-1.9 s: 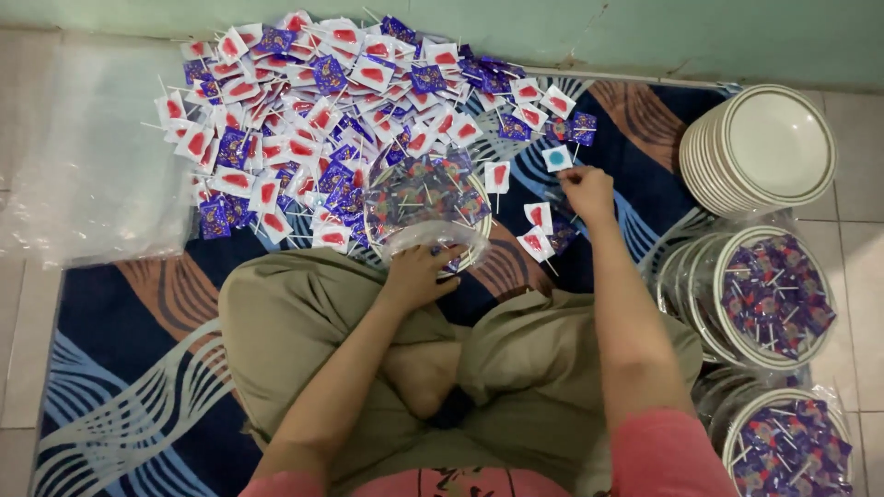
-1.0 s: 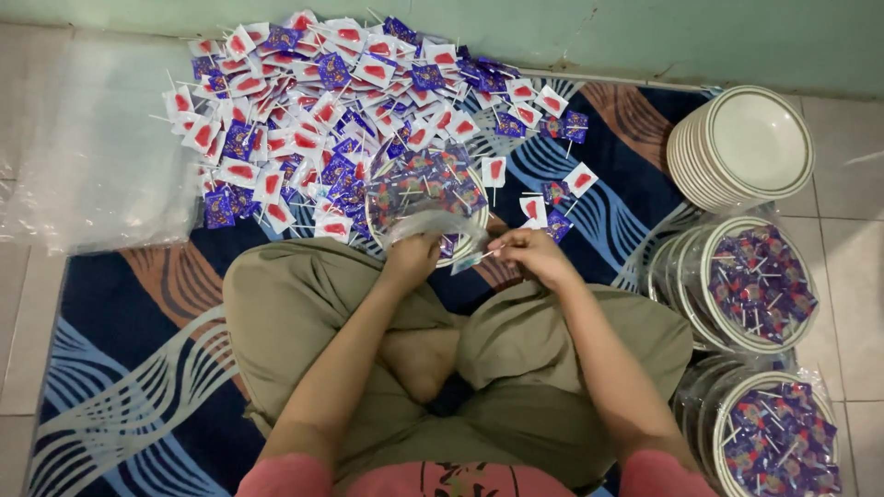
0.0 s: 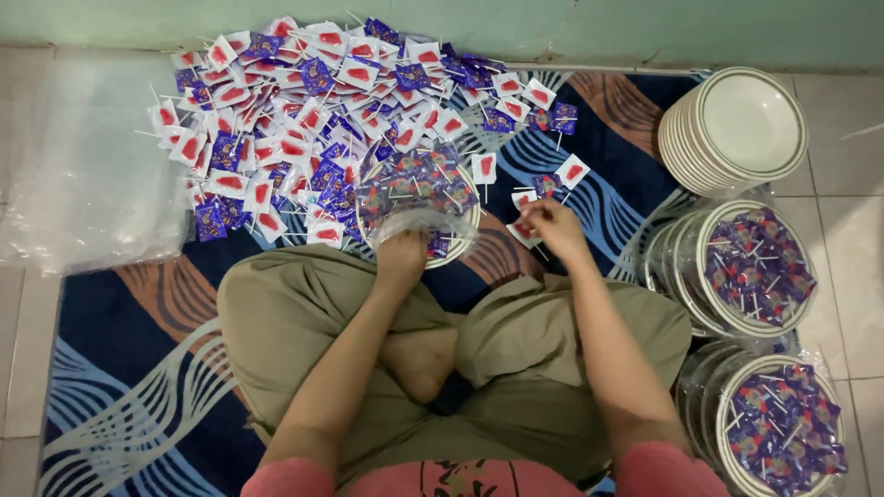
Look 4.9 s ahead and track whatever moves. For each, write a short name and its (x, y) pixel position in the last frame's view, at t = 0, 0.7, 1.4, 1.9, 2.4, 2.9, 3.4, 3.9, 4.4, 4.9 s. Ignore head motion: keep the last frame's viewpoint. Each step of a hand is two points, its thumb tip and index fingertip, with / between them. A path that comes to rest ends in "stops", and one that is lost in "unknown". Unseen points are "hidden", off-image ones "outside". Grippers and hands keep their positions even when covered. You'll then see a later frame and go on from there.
blue lollipop in purple and white wrapper: (546, 185) (544, 185) (527, 180) (467, 271) (459, 289) (477, 270) hidden hidden hidden hidden
left hand: (424, 238)/(420, 244) (431, 241)/(427, 234) (431, 241)/(425, 247) (430, 249)/(430, 239) (443, 271)/(439, 252) (441, 258)/(438, 250) (412, 239)/(414, 242) (436, 243)/(429, 250) (443, 245)/(424, 247) (440, 231)/(422, 240)
right hand: (522, 215)/(518, 211) (549, 205)/(545, 179) (541, 192)/(545, 191) (478, 279)/(480, 274) (468, 280)/(467, 273) (476, 279)/(475, 265) (478, 258)/(484, 245) (500, 233)/(501, 227) (530, 175)/(543, 149) (526, 148)/(537, 126)

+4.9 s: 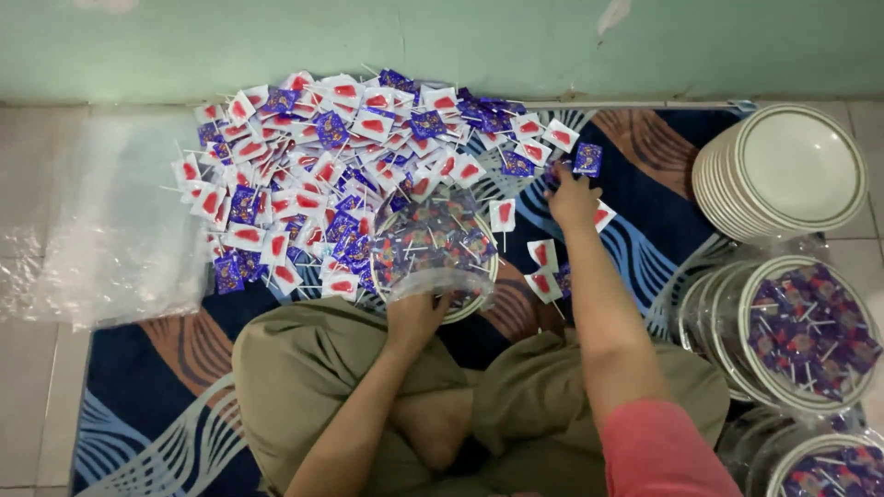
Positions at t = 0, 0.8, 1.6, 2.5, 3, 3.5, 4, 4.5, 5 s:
lollipop in purple wrapper: (552, 175) (508, 335) (470, 309) hidden hidden hidden hidden hidden hidden
left hand: (454, 287)/(436, 294) (443, 306)/(437, 307) (424, 305)/(424, 303) (393, 320)/(390, 306) (392, 307)/(390, 302) (400, 331)/(392, 305) (384, 295)/(383, 283) (392, 301)/(392, 291) (397, 308)/(390, 296)
right hand: (546, 192)/(558, 168) (508, 332)/(501, 306) (477, 314)/(471, 297) (477, 302)/(474, 295) (492, 298)/(496, 296) (497, 310)/(493, 289) (493, 293)/(494, 296) (484, 302)/(490, 287) (493, 298)/(509, 285)

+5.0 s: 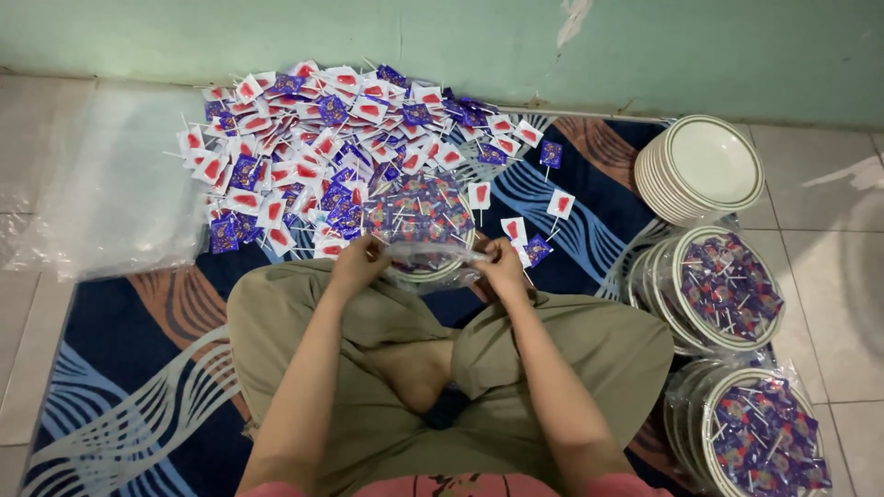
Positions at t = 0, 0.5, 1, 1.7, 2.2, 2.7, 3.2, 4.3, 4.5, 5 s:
plate of lollipops in clear plastic: (418, 224) (419, 226) (422, 225) (428, 230) (391, 204) (384, 195) (364, 185) (382, 193) (389, 194) (412, 204)
left hand: (389, 262)/(382, 252) (373, 259)/(376, 253) (390, 249)/(393, 250) (378, 221)/(386, 231) (333, 219)/(348, 221) (330, 218)/(344, 217) (318, 225)/(326, 219) (326, 215)/(338, 212) (334, 215)/(347, 214) (346, 206)/(360, 210)
right hand: (473, 261)/(487, 250) (475, 263)/(477, 253) (487, 267)/(488, 259) (490, 260)/(492, 246) (502, 263)/(510, 253) (536, 242)/(541, 242) (417, 257)/(426, 253) (519, 182)/(510, 184) (483, 224)/(486, 226) (477, 259)/(481, 251)

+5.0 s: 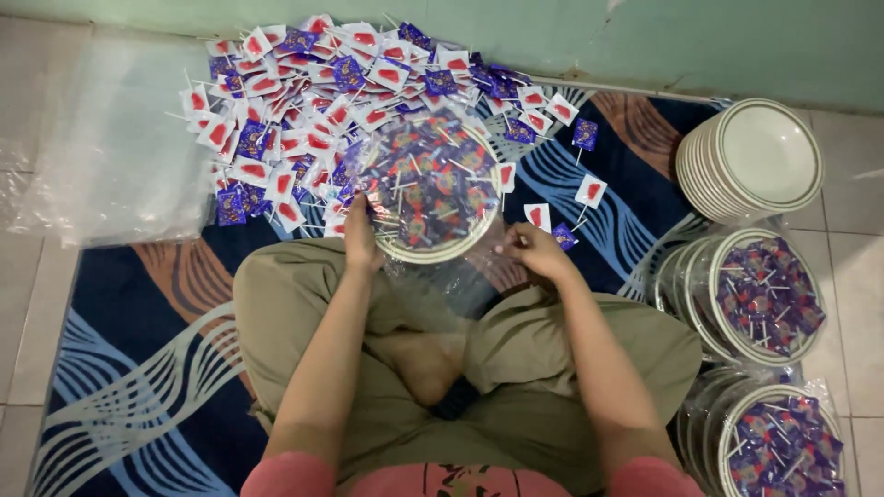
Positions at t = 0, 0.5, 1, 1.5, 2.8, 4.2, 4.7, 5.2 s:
plate of lollipops in clear plastic: (431, 189) (455, 214) (468, 220) (516, 186) (474, 200) (480, 219) (544, 211) (642, 233)
left hand: (360, 189)/(374, 193) (393, 190)/(406, 195) (407, 200)/(421, 199) (465, 262)/(451, 224) (405, 211)/(415, 196) (414, 199)/(421, 196) (491, 182)/(494, 182) (594, 175)/(591, 181)
right hand: (497, 252)/(502, 243) (502, 238)/(505, 234) (530, 199)/(513, 209) (570, 202)/(554, 202) (534, 206)/(528, 198) (559, 195)/(524, 191) (606, 210)/(609, 207) (717, 245)/(716, 234)

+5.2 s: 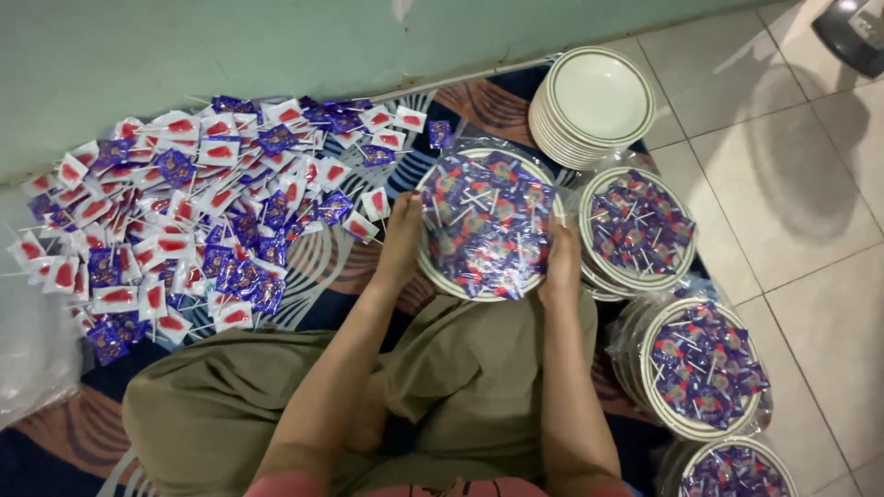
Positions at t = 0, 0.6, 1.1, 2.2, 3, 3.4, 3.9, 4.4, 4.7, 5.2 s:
plate of lollipops in clear plastic: (490, 225) (625, 221) (647, 223) stops
cream plate with green rim: (601, 95) (601, 95) (601, 95) (601, 95) (610, 85) (530, 100) (370, 248) (350, 272) (346, 268) (342, 267)
left hand: (419, 192)/(428, 194) (559, 193)/(557, 161) (586, 207)/(593, 178) (577, 133)/(558, 114) (564, 106)/(548, 104) (459, 140)/(463, 128) (313, 261)/(313, 248) (294, 283)/(293, 271) (293, 279)/(293, 268) (269, 271)/(273, 261)
right hand: (546, 218)/(549, 204) (689, 232)/(704, 219) (709, 237)/(716, 226) (671, 126)/(679, 115) (651, 109)/(671, 102) (592, 105)/(605, 86) (418, 235)/(422, 212) (402, 267)/(394, 240) (398, 260)/(392, 237) (402, 246)/(397, 225)

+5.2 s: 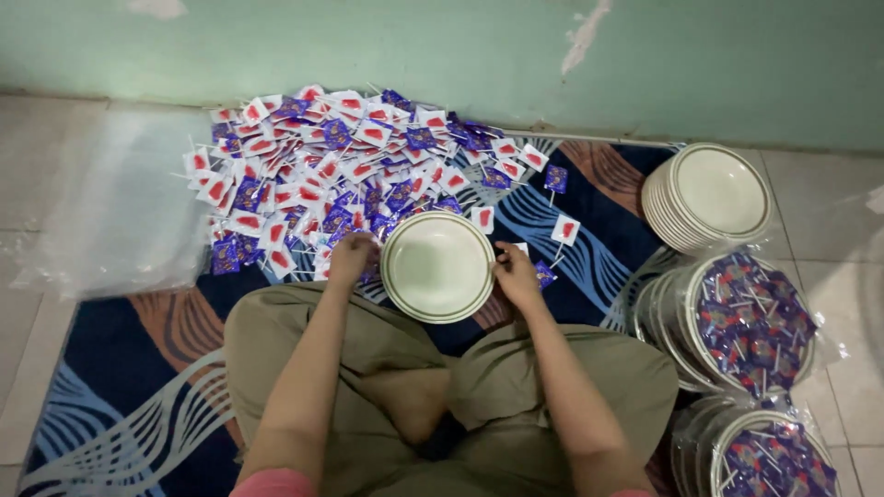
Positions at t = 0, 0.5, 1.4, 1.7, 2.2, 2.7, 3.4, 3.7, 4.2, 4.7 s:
clear plastic bag: (127, 203) (127, 203) (144, 213) (152, 207) (301, 232) (406, 255) (434, 250) (433, 251) (435, 250) (437, 239)
left hand: (375, 246)/(379, 239) (197, 238)/(171, 219) (251, 222)/(254, 222) (232, 211)/(228, 209) (412, 248)/(413, 247) (471, 312)/(471, 309) (394, 274)/(371, 256) (383, 275)/(382, 263) (386, 270)/(384, 266) (390, 259)/(386, 256)
right hand: (495, 265)/(496, 245) (509, 252)/(509, 237) (500, 264)/(501, 257) (497, 266)/(498, 258) (499, 259)/(496, 251) (466, 284)/(469, 241) (493, 266)/(493, 232) (487, 265)/(486, 241) (486, 217)/(491, 218) (507, 187)/(538, 175)

